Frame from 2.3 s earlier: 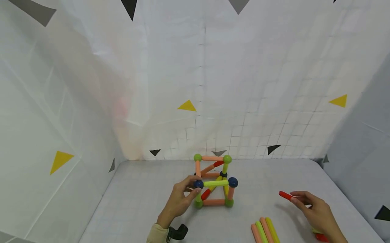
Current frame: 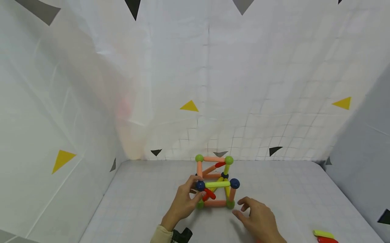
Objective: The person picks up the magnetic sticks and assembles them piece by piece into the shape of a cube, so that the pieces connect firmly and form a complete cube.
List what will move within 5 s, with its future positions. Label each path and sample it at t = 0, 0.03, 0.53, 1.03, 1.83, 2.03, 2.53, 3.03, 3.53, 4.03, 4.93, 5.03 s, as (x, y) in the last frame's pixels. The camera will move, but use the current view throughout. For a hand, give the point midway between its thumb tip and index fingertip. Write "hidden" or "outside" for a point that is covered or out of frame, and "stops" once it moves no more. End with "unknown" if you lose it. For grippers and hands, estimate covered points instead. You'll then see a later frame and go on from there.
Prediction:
long orange magnetic stick: hidden hidden hidden (256, 234) (234, 216) (226, 208) (220, 203) (219, 201) stops
right hand: (239, 210) (241, 212) (246, 234) (253, 239) (230, 212) (223, 205) (217, 201) (218, 198) (217, 199) (217, 200) (217, 197) (216, 196)

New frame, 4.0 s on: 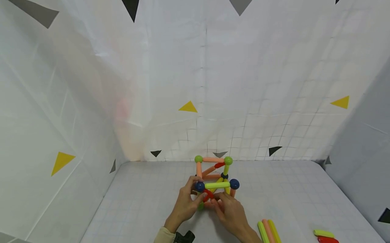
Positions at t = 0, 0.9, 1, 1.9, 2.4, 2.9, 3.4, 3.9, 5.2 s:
magnetic stick-and-ball cube frame: (216, 183) (216, 183) (215, 183) (215, 184) (215, 184) (214, 183) (215, 183) (214, 183) (207, 175)
long lime magnetic stick: (263, 233) (263, 233) (263, 233) (263, 233) (263, 233) (263, 233) (263, 234) (257, 229) (235, 193)
left hand: (209, 188) (209, 188) (209, 188) (208, 188) (208, 188) (209, 187) (203, 192) (205, 202) (190, 188)
right hand: (216, 200) (216, 197) (216, 197) (215, 194) (219, 199) (252, 229) (259, 230) (256, 227) (234, 180)

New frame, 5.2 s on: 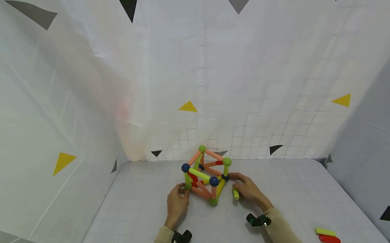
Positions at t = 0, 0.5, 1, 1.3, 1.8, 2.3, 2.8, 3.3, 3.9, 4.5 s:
magnetic stick-and-ball cube frame: (207, 175) (208, 176) (212, 184) stops
long lime magnetic stick: (235, 192) (237, 201) (241, 223) (245, 205) (241, 174) (212, 188) (216, 190) stops
left hand: (191, 188) (194, 187) (197, 191) (196, 187) (203, 184) (208, 190) (207, 190) (208, 190) stops
right hand: (235, 179) (236, 187) (239, 205) (246, 194) (249, 173) (222, 185) (224, 189) (225, 190) (226, 191) (232, 185)

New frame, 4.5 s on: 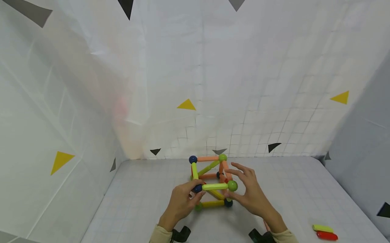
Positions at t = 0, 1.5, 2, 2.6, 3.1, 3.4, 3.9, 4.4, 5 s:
long yellow magnetic stick: (275, 226) (275, 226) (271, 227) (221, 206) (211, 198) stops
right hand: (230, 183) (288, 230) (277, 230) (229, 206) (219, 199) (218, 198) (217, 198) (232, 205) (309, 212)

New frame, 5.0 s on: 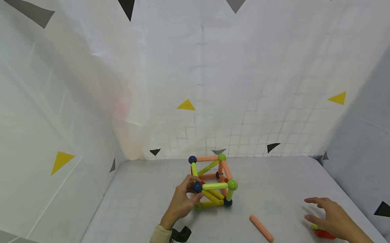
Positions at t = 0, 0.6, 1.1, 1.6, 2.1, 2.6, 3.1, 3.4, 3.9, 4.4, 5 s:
short lime magnetic stick: (318, 227) (312, 223) (255, 207) (225, 205) (224, 205) (223, 210) (225, 208) (224, 206) (222, 207) (223, 203) (221, 202)
right hand: (308, 211) (310, 225) (256, 207) (225, 204) (222, 203) (224, 210) (229, 208) (226, 206) (221, 204) (221, 202) (219, 200)

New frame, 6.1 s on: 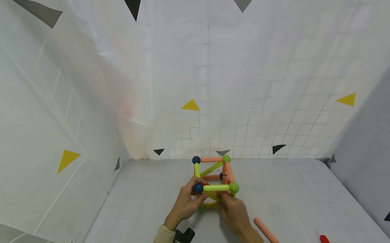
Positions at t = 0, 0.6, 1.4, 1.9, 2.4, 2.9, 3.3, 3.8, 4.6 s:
long orange magnetic stick: (266, 230) hidden hidden hidden (262, 229) (257, 189) (239, 166) (215, 171) (212, 175)
right hand: (221, 199) (236, 202) (237, 202) (249, 223) (257, 221) (264, 178) (247, 160) (223, 163) (218, 168)

